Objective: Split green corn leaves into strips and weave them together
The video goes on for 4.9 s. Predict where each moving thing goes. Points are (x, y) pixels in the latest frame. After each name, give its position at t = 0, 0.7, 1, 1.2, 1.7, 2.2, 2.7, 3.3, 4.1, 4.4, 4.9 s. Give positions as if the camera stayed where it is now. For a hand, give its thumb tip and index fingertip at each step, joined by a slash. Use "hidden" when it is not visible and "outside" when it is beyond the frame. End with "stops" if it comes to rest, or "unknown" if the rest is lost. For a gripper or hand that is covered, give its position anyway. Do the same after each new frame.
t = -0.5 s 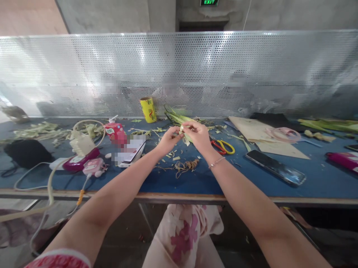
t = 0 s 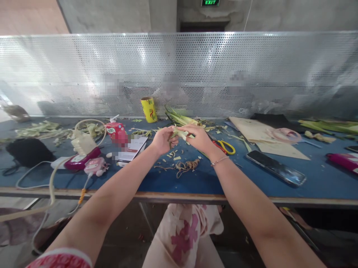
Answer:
left hand: (175, 130)/(172, 132) (182, 134)/(177, 135) (180, 132)/(176, 125) (179, 127)/(177, 128) (180, 128)/(178, 128) (181, 131)/(181, 128) (187, 135)/(184, 131) (183, 130)/(182, 130) (187, 138)/(183, 137) (186, 138)/(180, 133) (179, 136)/(177, 133)
right hand: (183, 136)/(175, 130) (180, 129)/(182, 128) (181, 129)/(182, 131) (181, 129)/(184, 133) (180, 130)/(189, 135) (180, 131)/(187, 138) (180, 132)/(188, 138) (185, 126)/(185, 128) (181, 132)/(180, 134) (182, 132)/(181, 133) (187, 126)/(188, 128)

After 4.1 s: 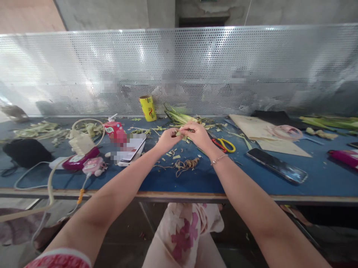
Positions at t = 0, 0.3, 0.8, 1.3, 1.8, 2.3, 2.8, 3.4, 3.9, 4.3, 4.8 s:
small pale corn leaf piece: (179, 132) (179, 132) (173, 136) (173, 129) (171, 141) (167, 138) (171, 139) (162, 127) (162, 125) (162, 127) (170, 143)
long pale green corn leaf: hidden hidden (186, 134) (186, 134) (186, 134) (186, 134) (188, 136) (200, 110) (202, 107) (186, 129) (180, 128)
left hand: (186, 137)/(182, 136) (184, 136)/(179, 132) (178, 134)/(176, 132) (178, 132)/(176, 137) (171, 137)/(169, 144) (161, 139)/(164, 133) (168, 143)/(174, 141) (154, 127)/(159, 123) (152, 125)/(158, 121) (153, 127)/(158, 123) (169, 133)/(170, 133)
right hand: (180, 130)/(179, 132) (180, 130)/(180, 131) (186, 125)/(187, 126) (181, 136)/(180, 138) (195, 141)/(193, 137) (200, 136)/(194, 134) (202, 141)/(193, 138) (214, 123)/(210, 121) (216, 123)/(212, 120) (197, 135)/(195, 136) (191, 134)/(190, 135)

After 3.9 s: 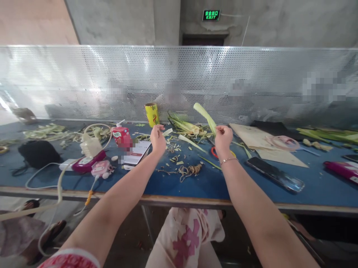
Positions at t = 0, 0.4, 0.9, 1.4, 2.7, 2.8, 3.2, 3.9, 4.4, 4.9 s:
small pale corn leaf piece: (167, 132) (168, 133) (174, 149) (174, 149) hidden hidden hidden hidden hidden hidden
long pale green corn leaf: (206, 117) (190, 137) (185, 135) (179, 143) (186, 149) (186, 150) (189, 155) (187, 160) (184, 161) (185, 162)
left hand: (158, 131)/(164, 128) (158, 133)/(163, 129) (174, 139)/(174, 139) (177, 138)/(177, 139) (176, 132)/(176, 136) (177, 132)/(177, 137) (183, 138)/(180, 141) (187, 142)/(183, 143) (181, 143)/(181, 146) (181, 140)/(180, 143)
right hand: (218, 131)/(215, 129) (200, 142)/(198, 143) (194, 141)/(193, 142) (180, 144)/(181, 143) (184, 143)/(182, 143) (181, 142)/(182, 143) (186, 141)/(185, 141) (186, 141)/(184, 142) stops

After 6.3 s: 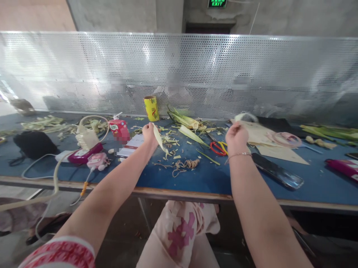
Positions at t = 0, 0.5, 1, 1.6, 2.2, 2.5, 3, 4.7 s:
long pale green corn leaf: (159, 140) (169, 154) (184, 157) (182, 157) (180, 157) (163, 155) (162, 154) (165, 127)
narrow corn leaf strip: (245, 115) (195, 145) hidden hidden hidden hidden hidden (192, 145)
left hand: (154, 118)/(155, 125) (180, 134)/(178, 137) (182, 137)/(179, 136) (181, 137)/(178, 136) (184, 136)/(180, 133) (181, 135)/(180, 135) (179, 134)/(179, 133) (151, 119)/(150, 119)
right hand: (237, 125)/(243, 123) (193, 131)/(191, 129) (183, 136)/(179, 134) (180, 133)/(182, 135) (181, 133)/(182, 134) (183, 136)/(181, 137) (189, 134)/(187, 134) unknown

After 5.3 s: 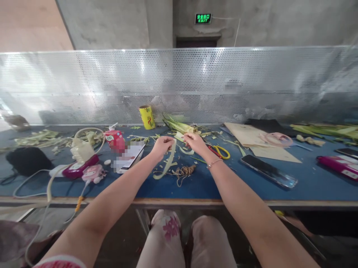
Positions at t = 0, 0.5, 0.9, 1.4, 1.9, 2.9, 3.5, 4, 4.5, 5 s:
long pale green corn leaf: (170, 159) (174, 165) (163, 166) (165, 165) (180, 166) (178, 167) (175, 164) (177, 165) (179, 165) (182, 165)
left hand: (177, 141)/(175, 141) (178, 145)/(177, 144) stops
right hand: (183, 137)/(183, 140) (176, 140)/(178, 147) (175, 140)/(178, 146) (175, 143)/(179, 147) (177, 143)/(177, 145) (179, 143)/(177, 144) (179, 145)/(178, 144) (177, 142)/(178, 143) (179, 144)/(177, 146) (179, 145)/(177, 146)

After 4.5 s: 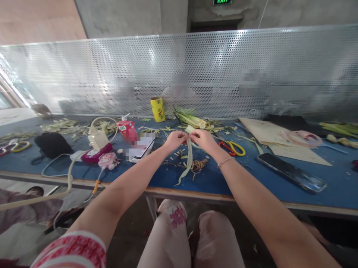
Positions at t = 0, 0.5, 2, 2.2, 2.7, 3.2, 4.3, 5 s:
long pale green corn leaf: (190, 158) (192, 158) (194, 162) (192, 161) (182, 156) (188, 158) (190, 156) (191, 154)
left hand: (191, 137)/(189, 138) (191, 137)/(187, 136) (190, 139)/(186, 137) (187, 137)/(183, 135) (191, 134)/(184, 133) (190, 134)/(187, 136) (191, 135)/(186, 133) (192, 133)/(183, 129)

